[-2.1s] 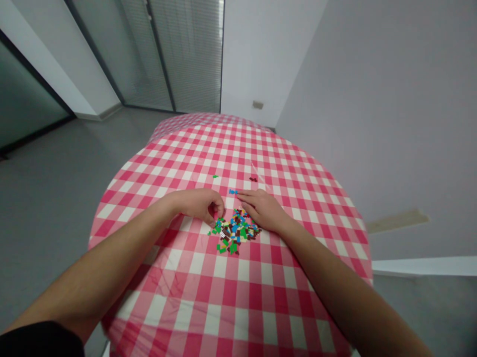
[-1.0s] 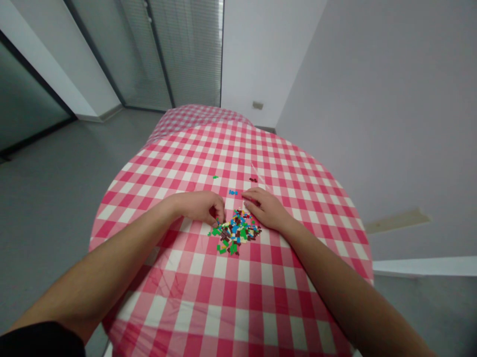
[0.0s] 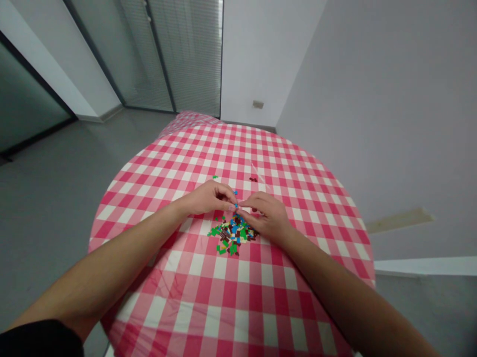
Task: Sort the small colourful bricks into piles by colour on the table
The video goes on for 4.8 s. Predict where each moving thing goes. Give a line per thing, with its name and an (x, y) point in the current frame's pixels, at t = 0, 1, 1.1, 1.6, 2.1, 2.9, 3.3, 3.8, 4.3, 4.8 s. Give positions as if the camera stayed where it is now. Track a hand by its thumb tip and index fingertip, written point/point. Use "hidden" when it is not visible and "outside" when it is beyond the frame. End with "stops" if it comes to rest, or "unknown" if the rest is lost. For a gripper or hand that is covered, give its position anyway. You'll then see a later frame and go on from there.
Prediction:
small blue brick: (236, 206) (238, 207) (238, 206) (239, 206) (239, 205) (238, 207) (238, 205) (239, 202) (246, 197) (241, 194)
left hand: (235, 211)/(236, 208) (236, 209)/(237, 210) (236, 210)/(237, 210) (237, 209)/(234, 214) (237, 207)/(233, 215) (238, 206)/(238, 210) (237, 207)/(237, 212) (236, 200)/(236, 205) (221, 209)/(222, 213) (217, 218)/(217, 219)
right hand: (240, 211)/(238, 208) (241, 209)/(236, 206) (241, 209)/(236, 206) (241, 209)/(236, 206) (240, 210)/(234, 204) (239, 208)/(237, 206) (239, 208)/(237, 205) (241, 205)/(239, 202) (249, 199)/(246, 198) (245, 203)/(237, 198)

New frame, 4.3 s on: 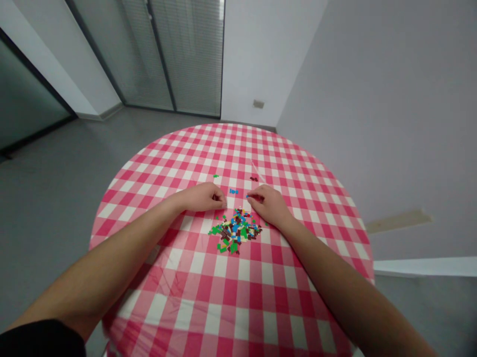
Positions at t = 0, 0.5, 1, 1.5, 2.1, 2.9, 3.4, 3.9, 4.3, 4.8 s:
small green brick: hidden hidden (224, 216) (232, 208) (241, 201) (241, 201) (243, 197) (243, 199) (218, 179) (213, 179)
left hand: (222, 208)/(223, 212) (218, 216)/(218, 218) (220, 218)/(226, 219) (229, 208)/(231, 211) (238, 202)/(239, 206) (238, 203)/(242, 205) (240, 199)/(240, 197) (241, 199)/(243, 199) (218, 179)/(216, 185) (211, 181)/(212, 186)
right hand: (250, 198)/(247, 197) (246, 202)/(238, 197) (247, 200)/(237, 196) (248, 198)/(241, 194) (241, 205)/(239, 201) (243, 203)/(238, 200) (245, 200)/(240, 199) (246, 198)/(241, 205) (250, 193)/(247, 200) (251, 193)/(246, 197)

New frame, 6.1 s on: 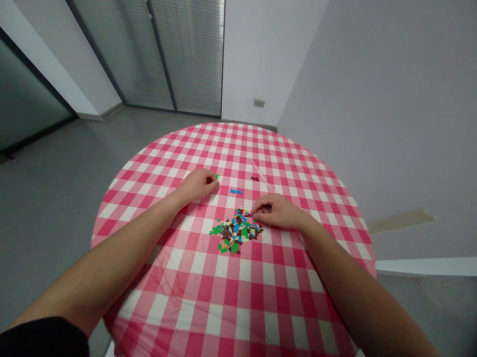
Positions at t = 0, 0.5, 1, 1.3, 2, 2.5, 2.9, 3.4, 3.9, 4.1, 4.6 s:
left hand: (218, 184)/(215, 188) (236, 217)/(224, 218) (239, 215)/(236, 216) (243, 202)/(244, 198) (244, 202)/(243, 201) (245, 206)/(240, 204) (246, 208)/(240, 207) (247, 211)/(240, 209) (247, 208)/(240, 208) (246, 206)/(244, 203) (246, 205)/(244, 204)
right hand: (256, 217)/(250, 217) (261, 224)/(251, 223) (249, 206)/(246, 208) (245, 200)/(243, 204) (247, 201)/(244, 201) (246, 204)/(242, 207) (245, 205)/(243, 210) (245, 208)/(244, 213) (247, 210)/(243, 209) (246, 209)/(244, 207) (246, 204)/(245, 207)

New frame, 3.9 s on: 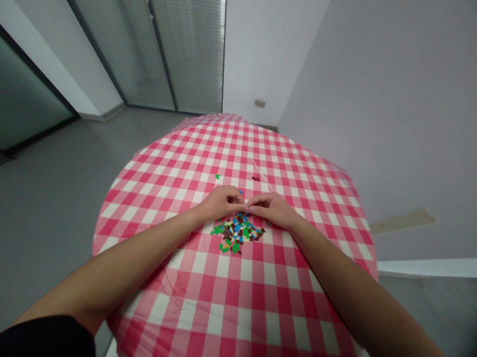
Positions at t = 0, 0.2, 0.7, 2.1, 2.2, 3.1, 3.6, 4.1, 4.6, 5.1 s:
small green brick: (248, 206) (248, 206) (248, 203) (217, 177) stops
small green brick: hidden hidden hidden hidden hidden (259, 209) (247, 200) stops
left hand: (249, 208)/(242, 208) (248, 206)/(246, 203) (248, 205)/(246, 204) (214, 177)/(217, 178) (214, 177)/(216, 178) (220, 175)/(219, 178) (247, 202)/(248, 201) stops
right hand: (248, 210)/(244, 209) (247, 209)/(245, 207) (248, 204)/(247, 208) (260, 213)/(256, 212) (265, 220)/(259, 219) (260, 212)/(259, 212) (246, 205)/(249, 201) stops

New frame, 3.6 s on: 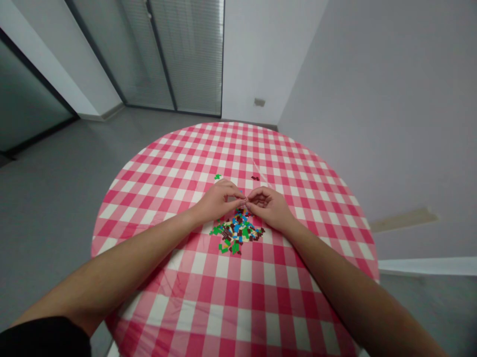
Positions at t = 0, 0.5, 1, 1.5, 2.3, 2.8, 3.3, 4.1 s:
small green brick: (246, 200) (245, 201) (245, 202) (245, 203) (220, 175) (212, 177) stops
left hand: (246, 202)/(247, 201) (243, 202)/(245, 202) (245, 203)/(244, 204) (245, 204)/(247, 204) (220, 174)/(220, 177) (214, 174)/(211, 179) stops

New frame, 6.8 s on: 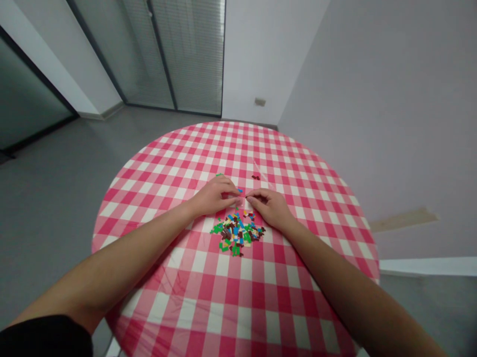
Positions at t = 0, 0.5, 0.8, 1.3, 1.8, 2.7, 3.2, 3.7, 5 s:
small dark brown brick: (247, 195) (244, 197) (245, 197) (245, 198) (248, 194) (264, 184) (261, 181) stops
left hand: (240, 199)/(242, 198) (242, 199)/(244, 200) (242, 198)/(245, 200) (242, 198)/(245, 199) (240, 197)/(244, 198) (232, 191)/(238, 193) (234, 191)/(238, 194) stops
right hand: (249, 198)/(245, 199) (247, 199)/(244, 203) (246, 199)/(242, 201) (247, 200)/(243, 199) (251, 196)/(248, 194) (267, 188)/(262, 187) (265, 188)/(258, 185) (263, 190)/(257, 184) (251, 198)/(247, 200)

